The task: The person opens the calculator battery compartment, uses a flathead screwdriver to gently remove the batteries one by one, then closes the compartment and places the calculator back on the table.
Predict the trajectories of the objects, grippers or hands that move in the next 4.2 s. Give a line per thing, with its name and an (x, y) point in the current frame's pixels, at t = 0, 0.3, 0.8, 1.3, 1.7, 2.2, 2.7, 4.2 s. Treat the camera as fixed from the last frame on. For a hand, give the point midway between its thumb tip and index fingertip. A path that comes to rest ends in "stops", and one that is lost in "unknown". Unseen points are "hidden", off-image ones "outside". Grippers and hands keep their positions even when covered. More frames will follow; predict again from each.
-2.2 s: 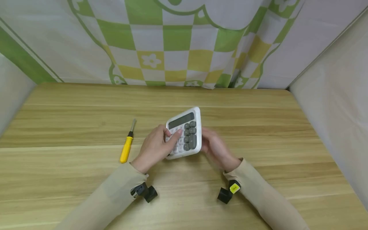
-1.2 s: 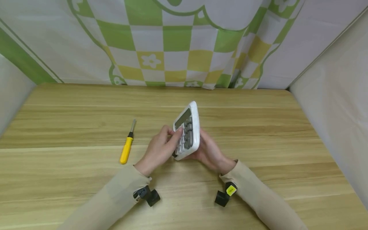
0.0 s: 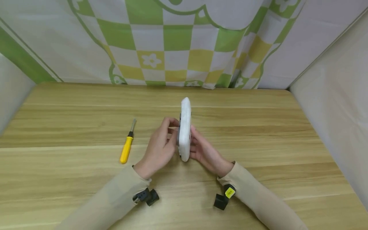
white calculator: (185, 130) (184, 129) (181, 129) (182, 130) (182, 131) (182, 132) (183, 133) (182, 138)
left hand: (174, 126) (173, 125) (166, 119) (166, 122) (162, 120) (161, 123) (161, 127) (161, 135)
right hand: (183, 127) (182, 128) (185, 132) (187, 133) (190, 133) (193, 133) (194, 134) (193, 137)

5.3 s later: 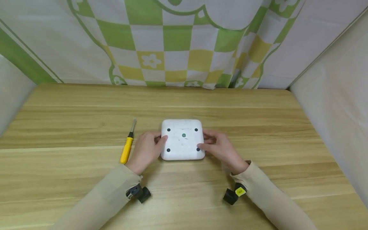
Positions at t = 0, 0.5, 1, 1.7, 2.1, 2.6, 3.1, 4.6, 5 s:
left hand: (162, 139) (162, 140) (161, 135) (167, 131) stops
right hand: (194, 138) (195, 139) (195, 138) (194, 133) (191, 130) (184, 128) (178, 126) (177, 129) (177, 129)

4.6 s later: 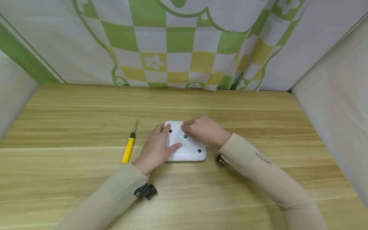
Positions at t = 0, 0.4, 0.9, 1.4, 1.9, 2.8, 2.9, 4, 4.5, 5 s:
white battery cover: (181, 127) (180, 126) (180, 127) (180, 126) (180, 125) (181, 122) (181, 122) (183, 121) (192, 121) (203, 121)
right hand: (178, 130) (179, 130) (178, 128) (177, 127) (178, 128) (177, 124) (177, 124) (182, 123) (190, 123) (201, 124)

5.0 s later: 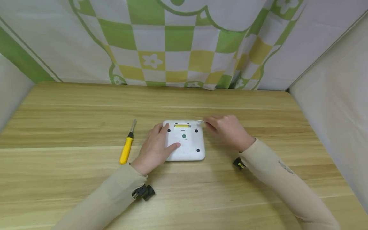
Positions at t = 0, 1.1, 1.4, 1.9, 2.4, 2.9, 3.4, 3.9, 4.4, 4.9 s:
white battery cover: (202, 121) (217, 128) (218, 130) (218, 132) (218, 134) (218, 134) (219, 134) (226, 134) stops
right hand: (199, 123) (217, 131) (218, 133) (217, 135) (216, 138) (216, 140) (217, 139) (209, 136) (197, 134) (192, 137)

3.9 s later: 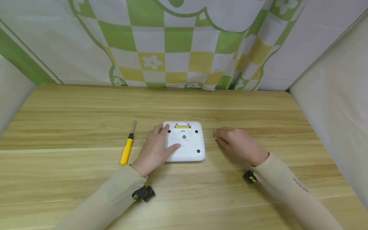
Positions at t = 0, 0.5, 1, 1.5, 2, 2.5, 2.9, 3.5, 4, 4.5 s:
right hand: (209, 136) (197, 135) (192, 138) (189, 139) stops

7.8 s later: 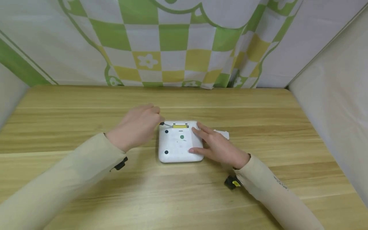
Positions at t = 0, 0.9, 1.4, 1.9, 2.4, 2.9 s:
yellow-handled screwdriver: (162, 123) (163, 121) (163, 120) (152, 121) (148, 127) (148, 128)
left hand: (150, 125) (162, 120) (154, 119) (151, 122) (148, 127) (148, 128)

